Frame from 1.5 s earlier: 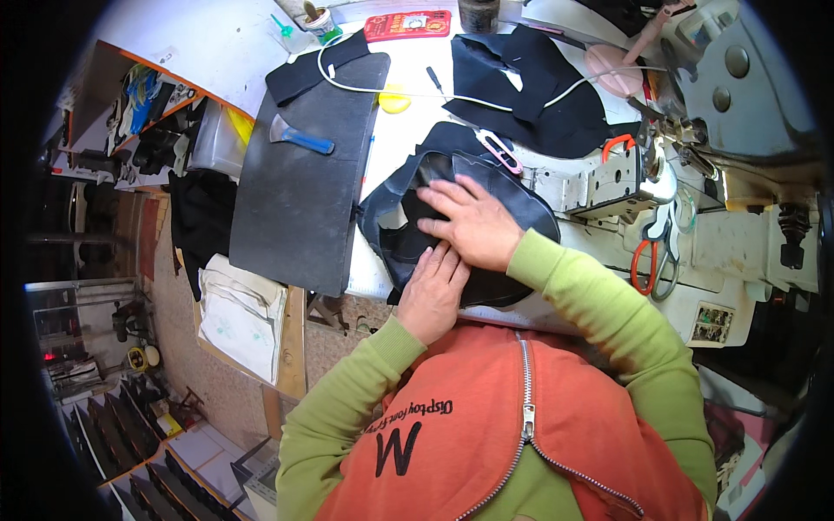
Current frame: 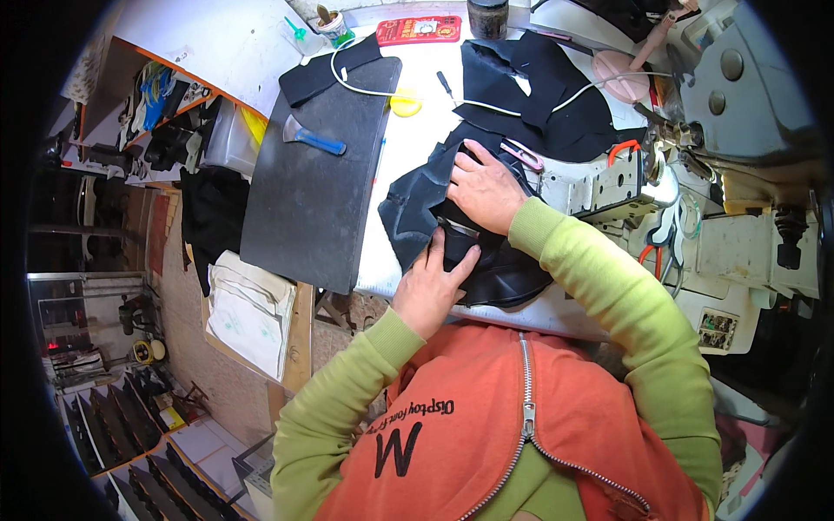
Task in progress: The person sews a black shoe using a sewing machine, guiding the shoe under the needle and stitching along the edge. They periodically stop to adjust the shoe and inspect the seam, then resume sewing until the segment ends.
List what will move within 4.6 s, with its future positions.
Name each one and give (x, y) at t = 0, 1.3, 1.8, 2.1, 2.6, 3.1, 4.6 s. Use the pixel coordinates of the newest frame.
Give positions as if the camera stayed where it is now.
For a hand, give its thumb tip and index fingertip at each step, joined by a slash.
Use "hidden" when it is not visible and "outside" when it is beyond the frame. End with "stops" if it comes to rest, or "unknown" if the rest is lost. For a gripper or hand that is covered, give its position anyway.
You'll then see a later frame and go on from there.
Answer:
black shoe upper: (463, 232) (466, 226) (465, 224) (465, 224) (469, 220) (470, 226) (477, 202)
left hand: (458, 290)/(478, 248) (476, 253)/(468, 233) (476, 256)/(471, 223) (474, 257)/(469, 221) (465, 261)/(451, 227) (455, 260)/(449, 233) (438, 214)/(444, 179)
right hand: (458, 192)/(455, 189) (486, 218)/(490, 206) (486, 210)/(494, 206) (492, 209)/(498, 205) (456, 255)/(449, 214) (463, 253)/(457, 209) (460, 235)/(467, 214)

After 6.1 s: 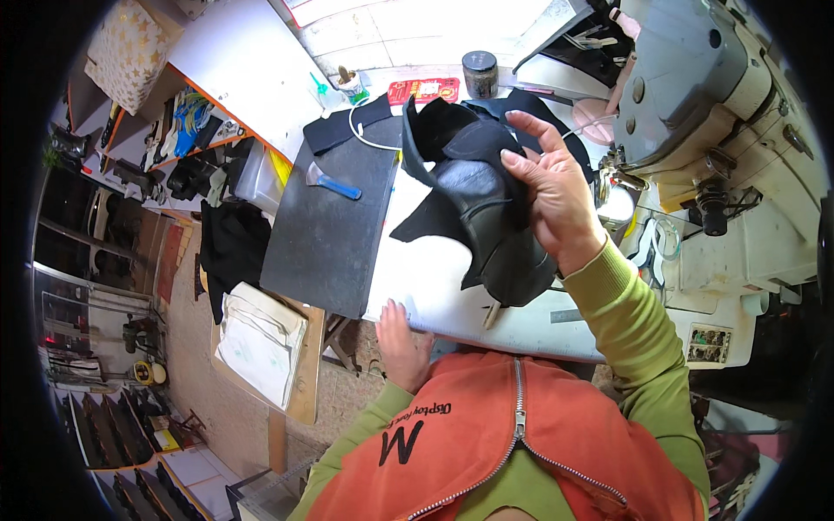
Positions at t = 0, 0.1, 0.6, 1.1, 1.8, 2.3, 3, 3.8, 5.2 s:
black shoe upper: (480, 198) (476, 196) (494, 173) (493, 190) (491, 288) (449, 255) (480, 237) (486, 230) (472, 199)
white marking pen: (493, 314) (493, 314) (488, 253) hidden hidden hidden hidden (392, 226) (392, 226)
left hand: (429, 333)/(400, 305) (446, 335)/(412, 299) (480, 296)/(485, 277) (420, 271)/(398, 263) (455, 278)/(480, 252) (403, 241)/(414, 223) (427, 283)/(441, 227) (450, 277)/(476, 225) (436, 245)/(433, 197)
right hand: (503, 153)/(506, 116) (511, 145)/(512, 110) (551, 133)/(541, 95) (538, 180)/(504, 142) (477, 238)/(469, 183) (507, 195)/(484, 179) (543, 246)/(518, 247) (532, 232)/(499, 215) (538, 186)/(518, 200)

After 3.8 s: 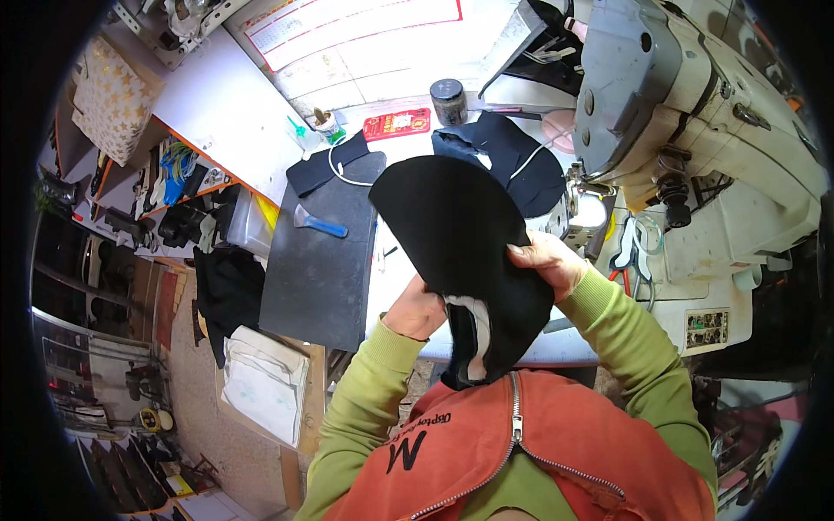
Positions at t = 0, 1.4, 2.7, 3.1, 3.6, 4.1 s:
black shoe upper: (467, 254) (449, 228) (429, 234) (436, 238) (467, 286) (487, 280)
left hand: (437, 302)/(458, 250) (420, 273)/(413, 229) (387, 267)/(385, 224) (398, 267)/(394, 220) (430, 299)/(430, 270) (441, 332)/(448, 290)
right hand: (509, 251)/(478, 239) (508, 208)/(492, 222) (510, 232)/(489, 219) (545, 267)/(493, 245) (548, 278)/(514, 281) (521, 290)/(480, 302)

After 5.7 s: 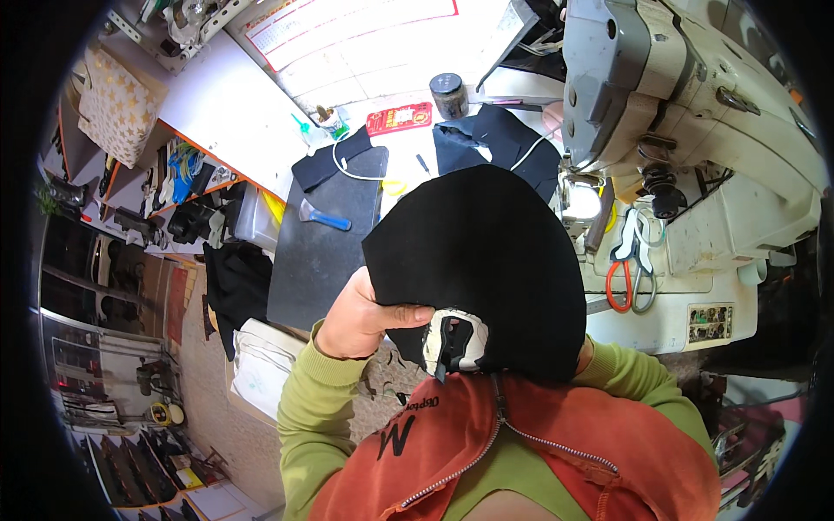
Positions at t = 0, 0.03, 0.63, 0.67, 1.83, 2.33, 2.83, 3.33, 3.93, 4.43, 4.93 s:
black shoe upper: (480, 271) (480, 271) (478, 273) (479, 273) (479, 269) (436, 223) (420, 219) (449, 253) (445, 233) (430, 228) (456, 223)
left hand: (428, 314)/(435, 281) (428, 314)/(435, 281) (431, 312)/(434, 285) (431, 312)/(434, 285) (424, 294)/(426, 276) (407, 258)/(405, 233) (399, 243)/(398, 218) (427, 282)/(440, 249) (438, 259)/(443, 242) (424, 255)/(420, 228) (448, 253)/(442, 223)
right hand: (502, 312)/(475, 298) (502, 312)/(476, 299) (524, 309)/(487, 296) (529, 309)/(491, 296) (595, 285)/(519, 285) (451, 319)/(449, 278) (431, 312)/(448, 298) (444, 271)/(449, 270) (446, 273)/(466, 273) (488, 258)/(496, 249) (487, 266)/(481, 272)

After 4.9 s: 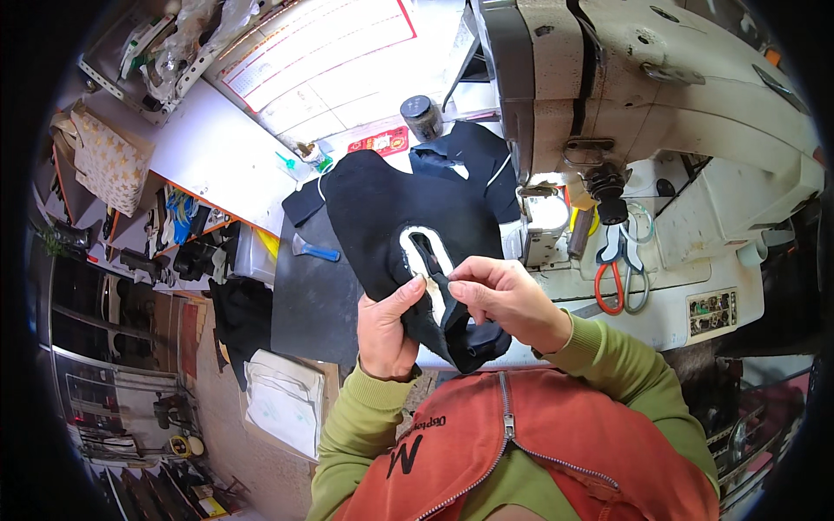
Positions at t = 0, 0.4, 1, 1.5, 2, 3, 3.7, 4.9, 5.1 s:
black shoe upper: (420, 250) (423, 247) (412, 243) (456, 215) (434, 246) (503, 237) (527, 234) (539, 236) (531, 242)
left hand: (414, 279)/(409, 250) (419, 277)/(413, 249) (422, 275)/(414, 250) (455, 230)/(447, 208) (389, 272)/(400, 261) (472, 229)/(480, 217) (506, 206)/(509, 188) (511, 175)/(517, 167) (511, 196)/(519, 179)
right hand: (451, 289)/(449, 294) (460, 286)/(452, 281) (458, 290)/(458, 270) (540, 269)/(539, 257) (500, 270)/(491, 252) (587, 223)/(580, 198) (610, 218)/(606, 199) (608, 213)/(610, 197) (582, 209)/(586, 196)

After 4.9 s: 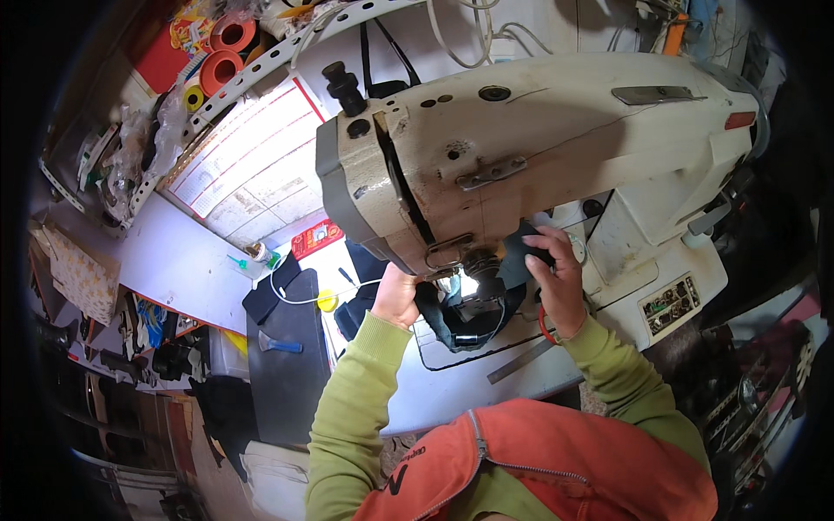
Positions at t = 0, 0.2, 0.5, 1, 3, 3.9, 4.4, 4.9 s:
black shoe upper: (467, 300) (460, 308) (445, 310) (440, 312) (441, 326) stops
left hand: (431, 251)/(436, 240) (434, 270)/(439, 252) (436, 283)/(438, 269) (439, 297)/(442, 271) (440, 304)/(437, 272) (434, 300)/(431, 284) (447, 304)/(444, 267) (442, 303)/(447, 284)
right hand: (528, 261)/(526, 246) (499, 266)/(500, 255) (490, 282)/(495, 274) (465, 281)/(469, 271) unknown

